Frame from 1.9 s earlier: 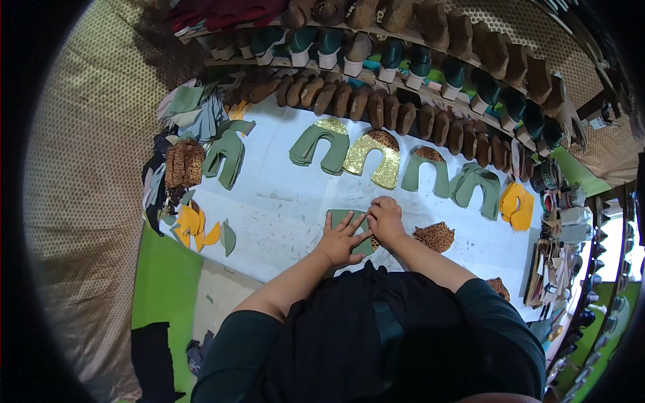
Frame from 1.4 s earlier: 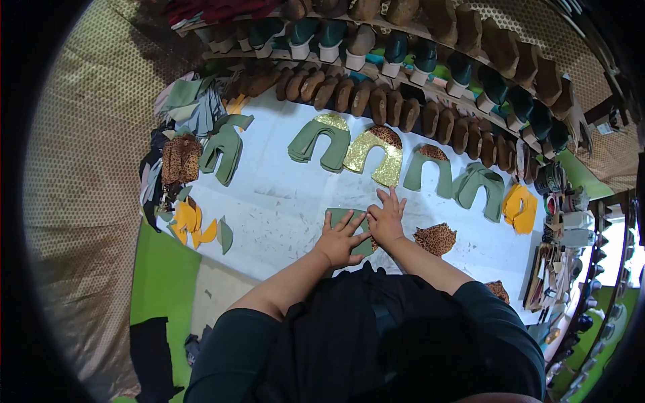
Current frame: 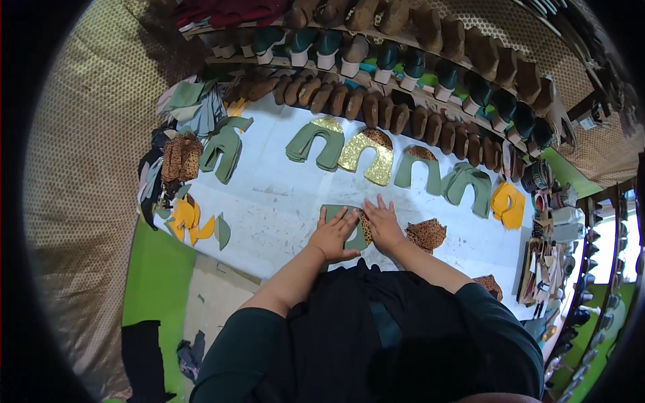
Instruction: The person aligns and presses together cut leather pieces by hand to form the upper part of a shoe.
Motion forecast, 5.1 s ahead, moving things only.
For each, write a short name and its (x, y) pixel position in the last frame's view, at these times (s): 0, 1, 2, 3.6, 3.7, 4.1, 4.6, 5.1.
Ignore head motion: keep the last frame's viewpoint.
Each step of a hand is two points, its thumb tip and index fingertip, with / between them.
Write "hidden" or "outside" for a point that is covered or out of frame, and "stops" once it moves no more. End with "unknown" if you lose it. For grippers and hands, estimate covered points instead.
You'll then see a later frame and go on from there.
green U-shaped leather upper: (347, 223) (345, 218) (347, 218) (349, 219) (349, 220) (357, 228) (389, 228) (411, 187)
leopard-print toe cap piece: (366, 229) hidden (369, 222) (368, 214) (368, 214) (376, 226) (409, 223) (419, 171)
left hand: (357, 253)/(358, 215) (353, 258)/(363, 238) (353, 258)/(358, 230) (304, 245)/(304, 208) (304, 246)/(304, 208) (305, 243)/(306, 204) (340, 233)/(310, 204) unknown
right hand: (369, 224)/(364, 204) (364, 226)/(360, 206) (370, 255)/(363, 232) (372, 218)/(378, 214) (372, 219)/(376, 216) (376, 223)/(378, 220) (403, 220)/(401, 214) (416, 171)/(414, 167)

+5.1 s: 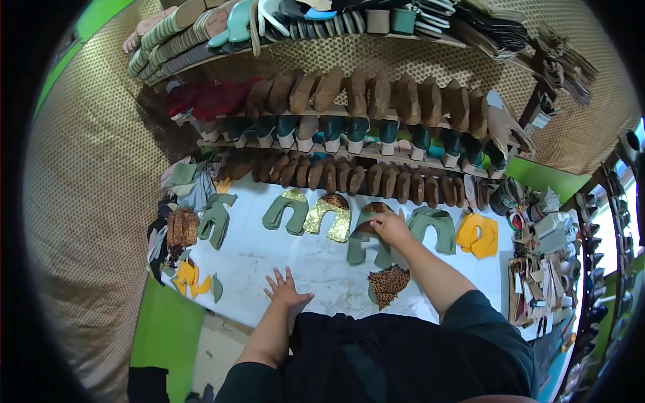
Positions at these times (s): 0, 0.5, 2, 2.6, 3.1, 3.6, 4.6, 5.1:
green U-shaped leather upper: (367, 240) (375, 226) (378, 221) stops
leopard-print toe cap piece: (371, 225) (375, 210) (378, 206) stops
green U-shaped leather upper: (433, 224) (433, 224) (375, 268) (310, 287) (309, 285) (312, 285) (307, 280) (307, 282)
right hand: (371, 224)/(371, 222) (380, 206)/(380, 205) (373, 250)/(374, 245) (325, 287)/(331, 272) (323, 297)/(331, 295) (331, 296)/(340, 294) (321, 292)/(318, 272) (394, 277)/(393, 269)

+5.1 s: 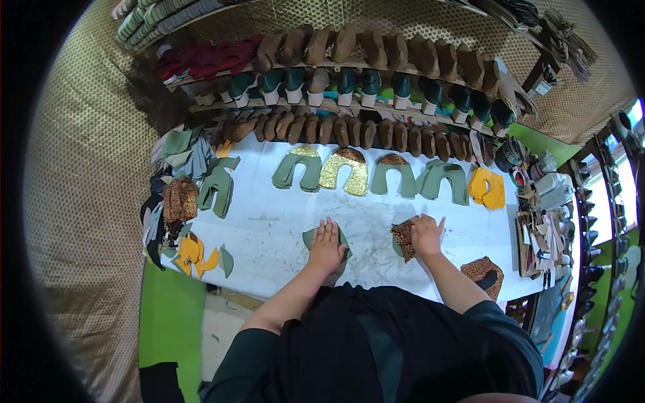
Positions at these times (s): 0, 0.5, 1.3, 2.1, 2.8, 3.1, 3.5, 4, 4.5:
leopard-print toe cap piece: hidden hidden (416, 232) (417, 232) (461, 212) (425, 214) (377, 235) (357, 247) (349, 243)
right hand: (413, 229)/(411, 221) (421, 244)/(417, 235) (420, 244)/(417, 241) (419, 237)/(419, 236) (466, 214)/(464, 213) (432, 224)/(432, 221) (385, 237)/(385, 229) (361, 243)/(363, 241) (352, 233)/(353, 232)

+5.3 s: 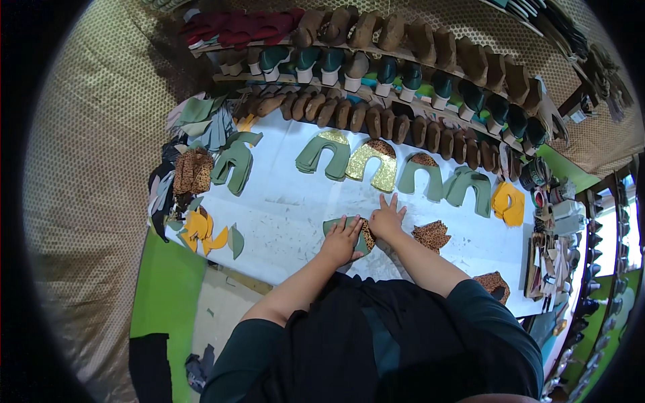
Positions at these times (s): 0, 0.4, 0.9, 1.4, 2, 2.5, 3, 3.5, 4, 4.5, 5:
right hand: (372, 221)/(374, 221) (372, 221)/(375, 221) (373, 247)/(377, 247) (370, 247)/(372, 247) (371, 247)/(373, 248) (373, 241)/(363, 229) (387, 262)/(374, 254) (371, 242)/(364, 229) (366, 228)/(358, 216) (372, 245)/(367, 226) (362, 224)/(364, 220)

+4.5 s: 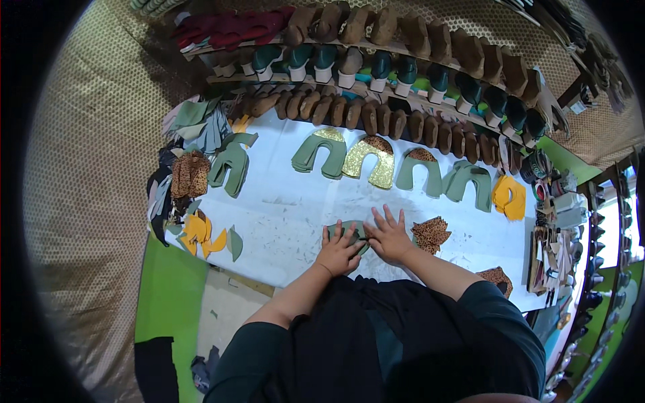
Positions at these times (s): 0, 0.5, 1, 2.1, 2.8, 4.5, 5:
green U-shaped leather upper: (349, 232) (353, 234) (348, 233) (342, 231) (341, 231) (342, 230) (386, 212)
leopard-print toe cap piece: (368, 230) (369, 234) (366, 226) (367, 227) (367, 227) (359, 217) (395, 196)
left hand: (359, 259)/(364, 243) (352, 253)/(356, 237) (328, 226)/(322, 225) (361, 237)/(360, 215) (363, 239)/(361, 215) unknown
right hand: (371, 243)/(366, 224) (361, 222)/(363, 218) (370, 232)/(374, 231) (372, 264)/(368, 244) (370, 263)/(366, 239) (363, 226)/(369, 212) (402, 197)/(402, 194)

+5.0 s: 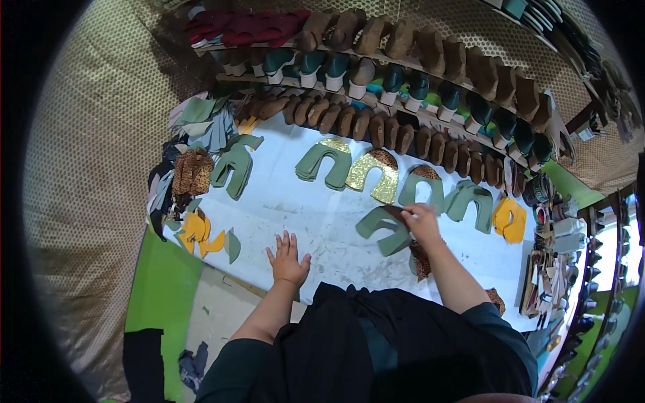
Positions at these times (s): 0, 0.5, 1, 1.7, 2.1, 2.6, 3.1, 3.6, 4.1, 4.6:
green U-shaped leather upper: (386, 228) (422, 188) (413, 189) (424, 188) stops
leopard-print toe cap piece: (397, 213) (425, 173) (421, 171) (427, 173) stops
right hand: (403, 213)/(404, 210) (432, 171)/(431, 170) (418, 182)/(429, 169) (377, 224)/(389, 201) (349, 246)/(358, 223) (352, 249)/(361, 224) unknown

